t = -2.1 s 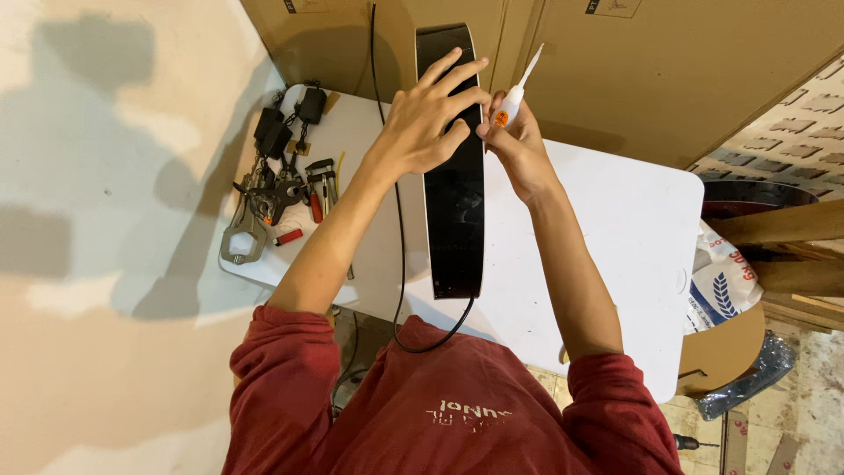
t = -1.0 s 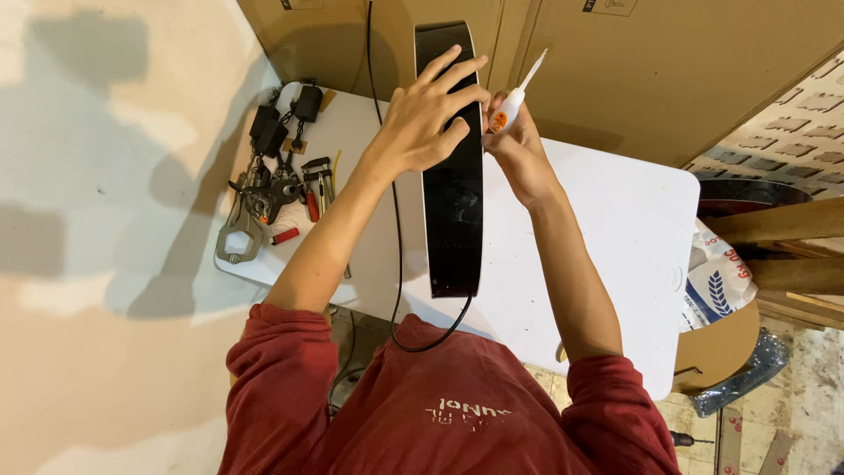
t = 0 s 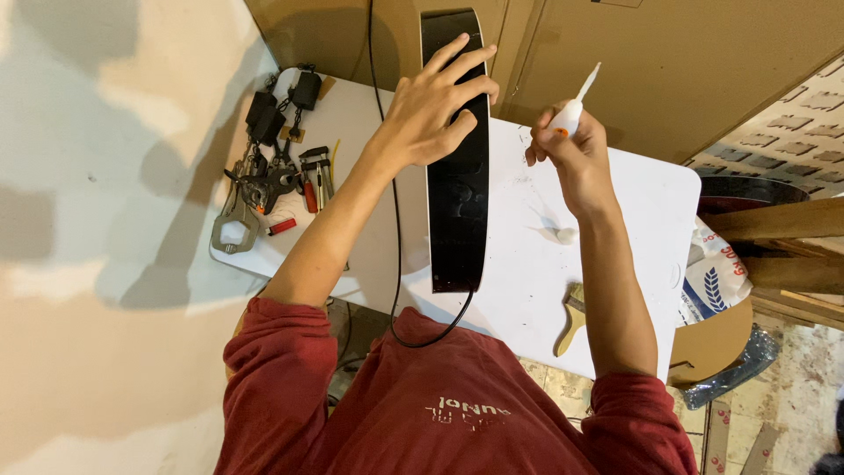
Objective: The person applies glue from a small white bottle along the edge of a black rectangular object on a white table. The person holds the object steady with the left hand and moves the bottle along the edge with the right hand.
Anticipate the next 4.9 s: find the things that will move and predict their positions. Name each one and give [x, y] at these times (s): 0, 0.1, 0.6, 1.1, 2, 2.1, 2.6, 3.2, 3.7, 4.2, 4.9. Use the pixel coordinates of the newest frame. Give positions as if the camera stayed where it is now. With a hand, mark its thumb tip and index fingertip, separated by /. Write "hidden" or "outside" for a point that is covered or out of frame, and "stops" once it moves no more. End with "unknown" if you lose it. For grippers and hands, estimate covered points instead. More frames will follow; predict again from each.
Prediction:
small white glue bottle: [567, 117] [555, 115] [519, 107] [547, 123] [563, 119] [562, 117] [559, 116] [557, 117] [556, 118] [605, 93] [570, 181]
right hand: [544, 130]/[539, 126] [521, 133]/[538, 131] [484, 130]/[501, 119] [540, 141]/[536, 128] [576, 130]/[554, 135] [577, 127]/[553, 129] [573, 124]/[549, 126] [573, 128]/[549, 130] [570, 126]/[548, 129] [602, 105]/[580, 96] [559, 180]/[555, 178]

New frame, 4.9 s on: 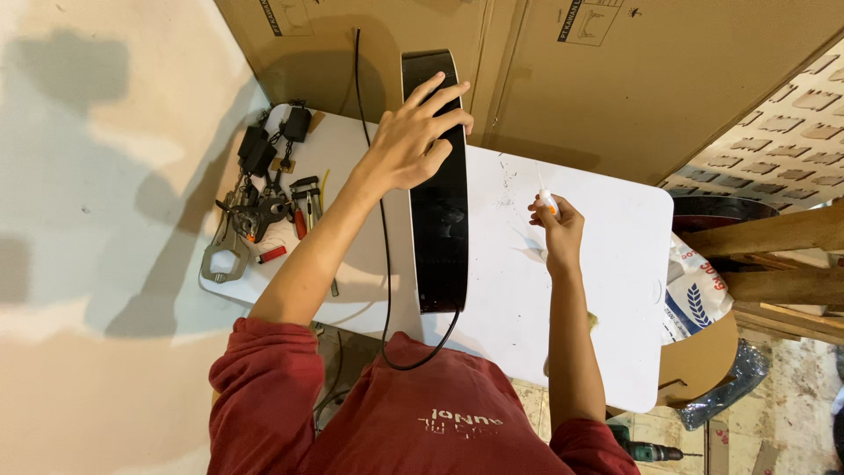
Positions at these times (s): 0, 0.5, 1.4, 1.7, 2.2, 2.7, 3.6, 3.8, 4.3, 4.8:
small white glue bottle: [547, 203] [540, 193] [499, 154] [499, 153] [504, 157] [505, 249] [499, 302] [499, 301] [502, 299] [503, 259]
right hand: [537, 203]/[533, 201] [532, 188]/[527, 201] [466, 177]/[487, 166] [467, 177]/[487, 167] [487, 177]/[491, 168] [502, 257]/[502, 257] [489, 298]/[497, 304] [488, 298]/[499, 302] [492, 294]/[499, 306] [494, 259]/[491, 257]

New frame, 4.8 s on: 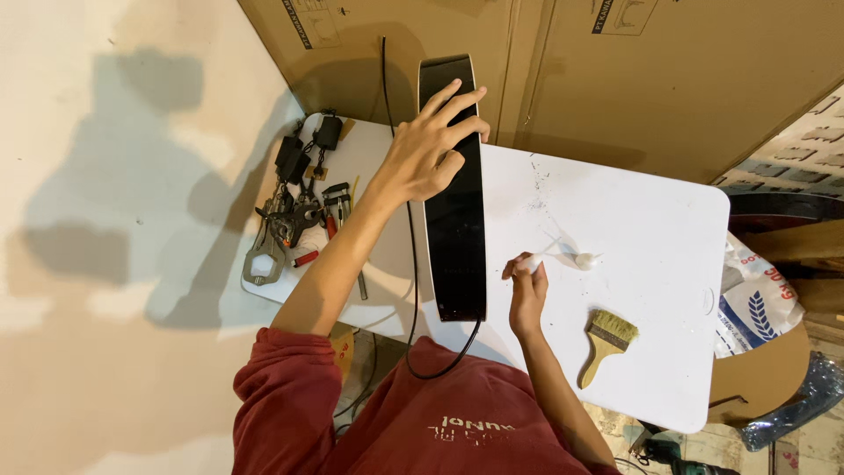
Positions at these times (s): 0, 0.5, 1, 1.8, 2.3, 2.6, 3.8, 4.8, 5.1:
small white glue bottle: [530, 264] [504, 270] [500, 286] [504, 281] [557, 205] [526, 121] [537, 263] [582, 205] [545, 126]
black white-edged housing with cord: [454, 189] [456, 188] [459, 195] [469, 167] [472, 177] [478, 182] [480, 192] [483, 184] [488, 183]
left hand: [453, 158]/[477, 143] [457, 155]/[481, 143] [460, 173]/[484, 157] [492, 260]/[515, 218] [484, 172]/[498, 122] [491, 167]/[503, 122] [499, 156]/[506, 117] [506, 181]/[507, 121] [509, 162]/[506, 114]
right hand: [521, 264]/[518, 262] [459, 313]/[493, 261] [461, 326]/[488, 280] [472, 298]/[497, 271] [525, 219]/[536, 197] [498, 134]/[513, 115] [501, 319]/[522, 265] [545, 230]/[559, 201] [518, 145]/[529, 128]

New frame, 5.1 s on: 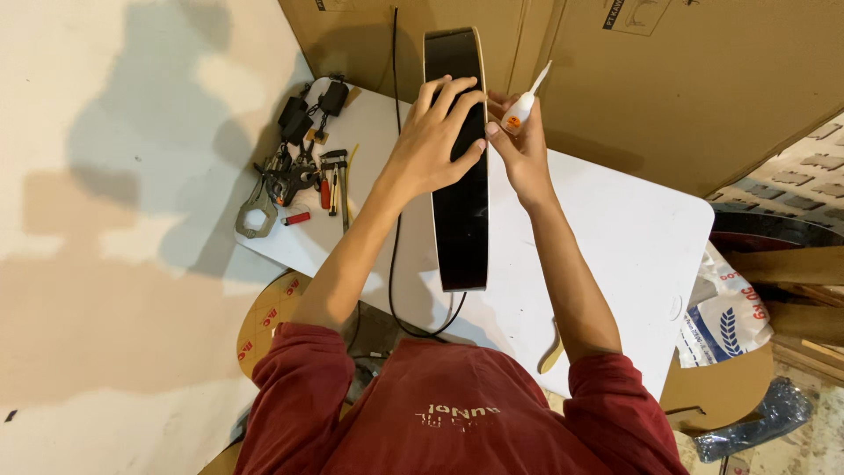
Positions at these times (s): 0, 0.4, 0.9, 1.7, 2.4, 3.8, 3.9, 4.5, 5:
left hand: [481, 143]/[483, 97] [475, 144]/[477, 91] [476, 143]/[479, 80] [471, 126]/[488, 113] [471, 134]/[489, 118] [464, 137]/[485, 112] [472, 135]/[497, 100] [463, 135]/[481, 114] [466, 133]/[484, 117]
right hand: [490, 128]/[504, 113] [481, 122]/[492, 104] [475, 123]/[486, 105] [482, 123]/[496, 105] [480, 137]/[499, 105] [474, 132]/[489, 106] stops

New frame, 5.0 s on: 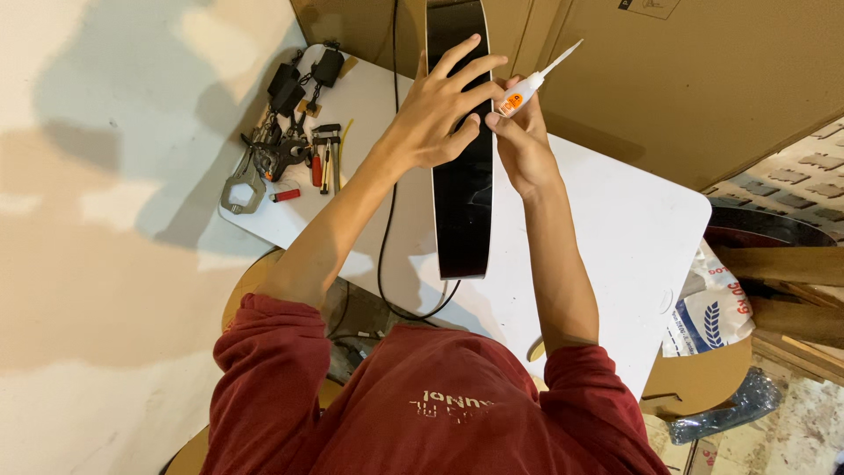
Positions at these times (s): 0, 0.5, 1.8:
left hand: [480, 118]/[500, 102] [478, 132]/[487, 54] [488, 128]/[502, 76]
right hand: [489, 120]/[507, 88] [485, 112]/[509, 83] [497, 104]/[512, 82]

